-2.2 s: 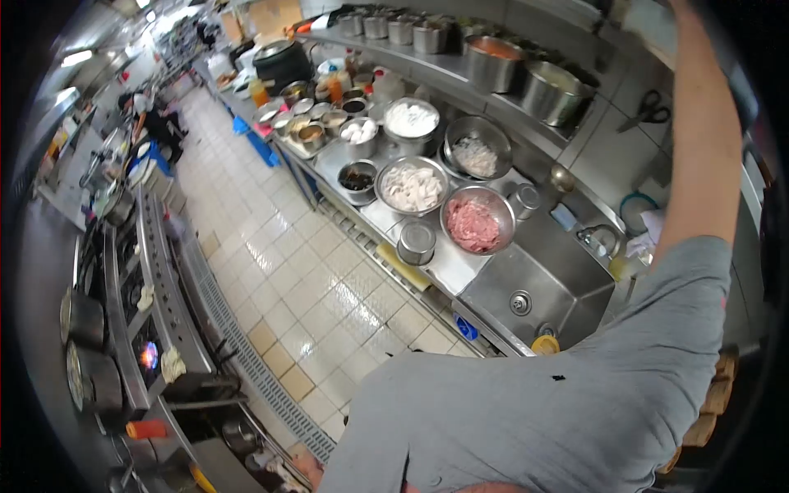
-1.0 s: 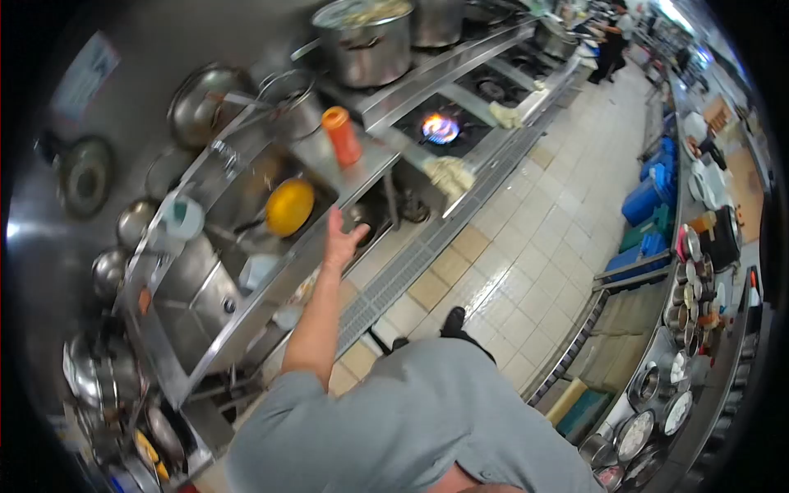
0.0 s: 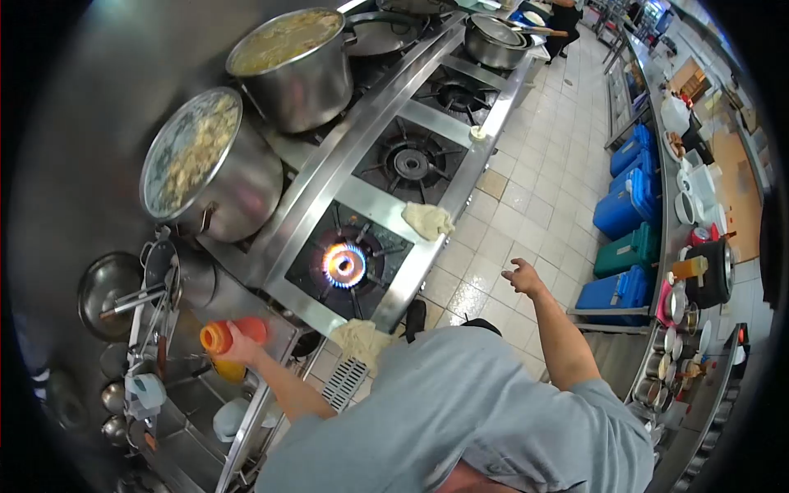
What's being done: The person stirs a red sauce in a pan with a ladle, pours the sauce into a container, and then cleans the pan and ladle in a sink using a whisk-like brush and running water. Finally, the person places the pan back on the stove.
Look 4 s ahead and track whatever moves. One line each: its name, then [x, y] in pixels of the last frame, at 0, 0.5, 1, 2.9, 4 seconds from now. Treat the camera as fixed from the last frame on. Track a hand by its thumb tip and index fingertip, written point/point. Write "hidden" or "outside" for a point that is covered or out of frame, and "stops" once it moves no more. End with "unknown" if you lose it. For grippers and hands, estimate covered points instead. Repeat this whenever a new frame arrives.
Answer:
orange squeeze bottle: [235, 334] [302, 322] [539, 129] [690, 252] [690, 252]
small white bottle cap: [477, 133] [476, 130] [566, 207] hidden hidden
left hand: [227, 318]/[208, 336] [313, 301]/[268, 319] [563, 133]/[549, 106] [678, 251]/[687, 239] outside
right hand: [502, 270]/[511, 260] [483, 141]/[474, 123] [575, 202]/[576, 196] [545, 282]/[534, 282] [333, 407]/[327, 395]

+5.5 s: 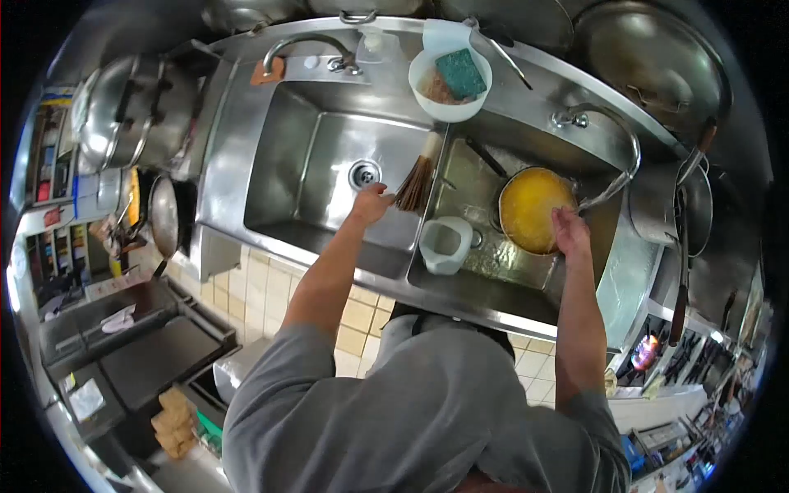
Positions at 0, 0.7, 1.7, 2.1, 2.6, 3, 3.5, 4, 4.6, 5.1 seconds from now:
frying pan with black handle: [536, 211] [536, 211] [532, 206] [556, 217] [533, 226] [547, 231] [530, 218] stops
bamboo wok brush: [418, 176] [372, 187] [583, 322] [583, 309] [596, 293] [583, 285] [541, 256] [509, 261] [517, 265] [565, 249]
left hand: [391, 193]/[382, 186] [366, 216]/[359, 212] [497, 182]/[499, 169] [515, 218]/[507, 203] [467, 271]/[454, 269] [491, 259]/[484, 261] [464, 255]/[455, 244] [453, 251]/[448, 241] [455, 251]/[448, 242] [458, 257]/[451, 248]
right hand: [565, 208]/[562, 205] [545, 210]/[538, 205] [580, 349]/[589, 321] [586, 341]/[587, 321] [588, 311]/[581, 303] [582, 304]/[579, 294] [541, 283]/[549, 261] [515, 288]/[518, 265] [528, 289]/[524, 266] [563, 280]/[571, 257]

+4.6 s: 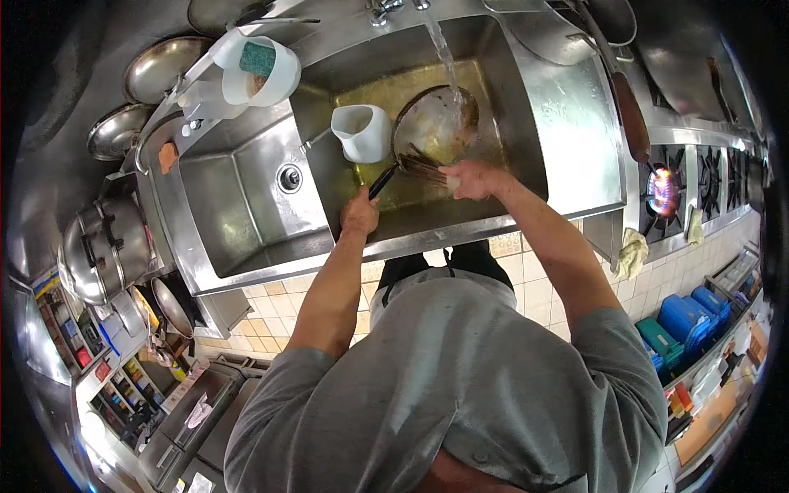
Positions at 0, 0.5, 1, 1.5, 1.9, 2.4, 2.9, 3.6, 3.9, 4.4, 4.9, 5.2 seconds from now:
frying pan with black handle: [435, 129] [430, 125] [446, 153] [444, 148] [443, 147] [435, 142] [433, 141] [429, 143] [432, 144] [436, 143] [431, 137] [424, 137]
bamboo wok brush: [433, 173] [478, 127] [445, 183] [426, 177] [434, 182] [407, 166] [406, 139] [449, 171] [405, 163] [471, 142] [477, 136] [441, 123]
left hand: [375, 195]/[366, 190] [381, 199]/[372, 195] [382, 206]/[382, 196] [382, 201]/[379, 194] [383, 201]/[380, 196] [382, 201]/[379, 202] [381, 200]/[380, 205] [379, 202]/[376, 205] stops
right hand: [458, 189]/[444, 169] [496, 159]/[492, 131] [464, 200]/[458, 177] [448, 196]/[444, 176] [450, 204]/[446, 187] [412, 200]/[419, 169] [385, 148]/[396, 144] [469, 189]/[465, 161] [413, 192]/[416, 177] [479, 165]/[481, 148] [487, 160]/[488, 150] [469, 150]/[466, 134]

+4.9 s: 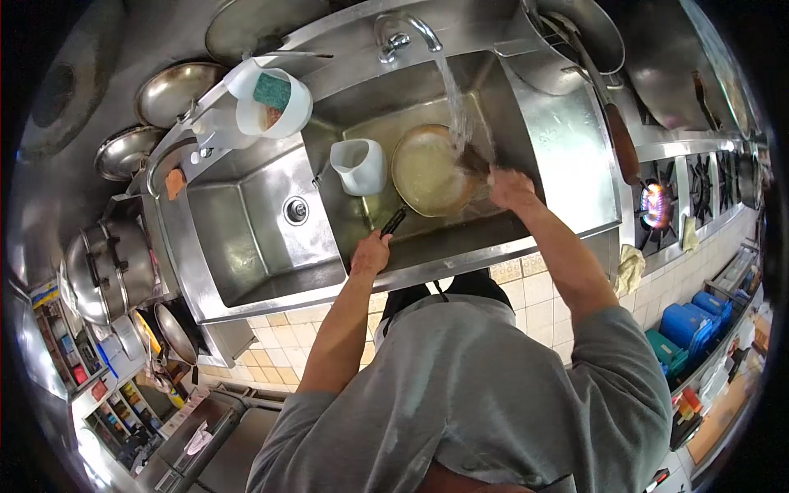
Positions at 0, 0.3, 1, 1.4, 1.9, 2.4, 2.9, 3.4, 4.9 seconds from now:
frying pan with black handle: [435, 170] [430, 170] [432, 173] [426, 171] [425, 168] [425, 171] [426, 171] [425, 171] [415, 166]
bamboo wok brush: [480, 168] [446, 157] [417, 160] [452, 154] [438, 157] [416, 193] [422, 154] [418, 171] [433, 209]
right hand: [490, 191]/[490, 181] [473, 182]/[469, 167] [394, 172]/[400, 165] [467, 180]/[469, 166] [457, 186]/[454, 173] [422, 219]/[426, 205] [404, 159]/[409, 157] [432, 205]/[427, 178] [466, 230]/[443, 209]

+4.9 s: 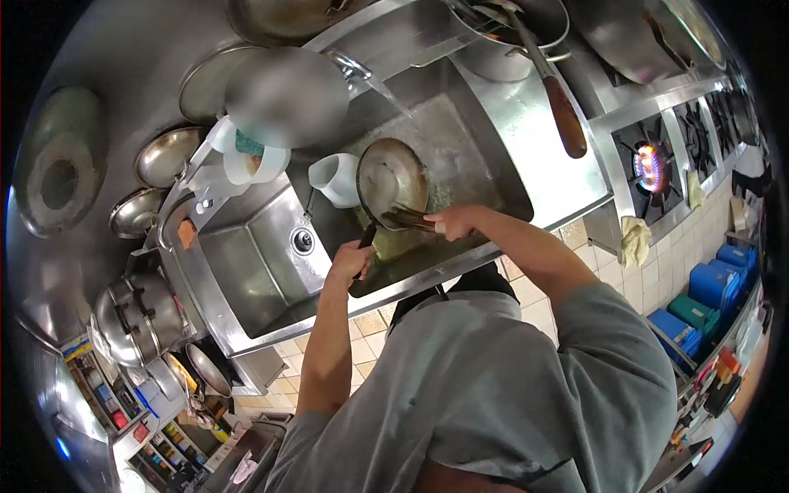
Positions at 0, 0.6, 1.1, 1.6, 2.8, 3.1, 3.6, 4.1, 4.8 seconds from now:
frying pan with black handle: [392, 184] [411, 192] [433, 196] [447, 167] [402, 203] [478, 210] [496, 206] [486, 208] [651, 232]
bamboo wok brush: [415, 221] [379, 200] [477, 176] [485, 188] [491, 190] stops
left hand: [372, 245]/[369, 251] [381, 248]/[377, 256] [399, 204]/[405, 205] [414, 95]/[431, 96] [409, 242]/[407, 254] [478, 258]/[470, 269] [505, 254]/[501, 262] [509, 254]/[504, 254] [622, 305]/[615, 295]
right hand: [451, 235]/[426, 219] [391, 210]/[388, 198] [506, 218]/[507, 212] [502, 224]/[505, 212] [561, 365]/[561, 358] [589, 365]/[594, 354] [612, 370]/[610, 365] [613, 354]/[612, 346] [659, 294]/[656, 284]

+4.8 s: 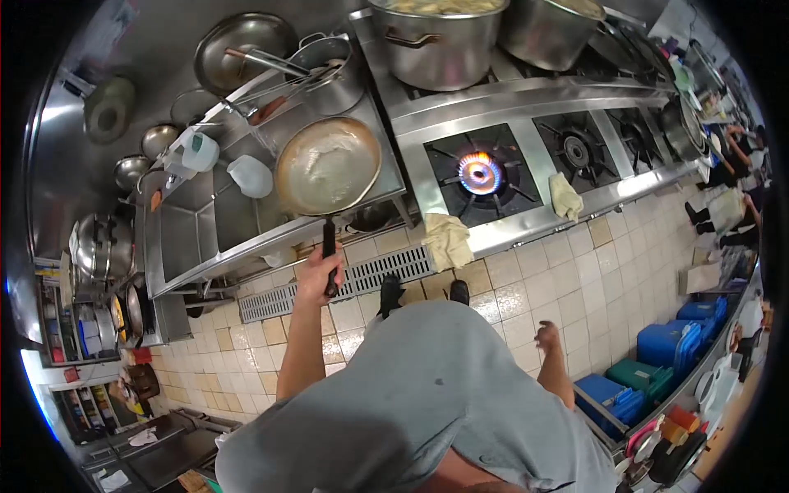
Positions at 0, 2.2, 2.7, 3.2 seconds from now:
frying pan with black handle: [328, 166] hidden hidden [401, 174]
left hand: [342, 251]/[341, 244] [337, 405]/[340, 409] [285, 400]/[290, 402] [272, 404]/[274, 404]
right hand: [538, 327]/[538, 319] [260, 106]/[264, 101] [285, 136]/[287, 142] [267, 90]/[269, 90]

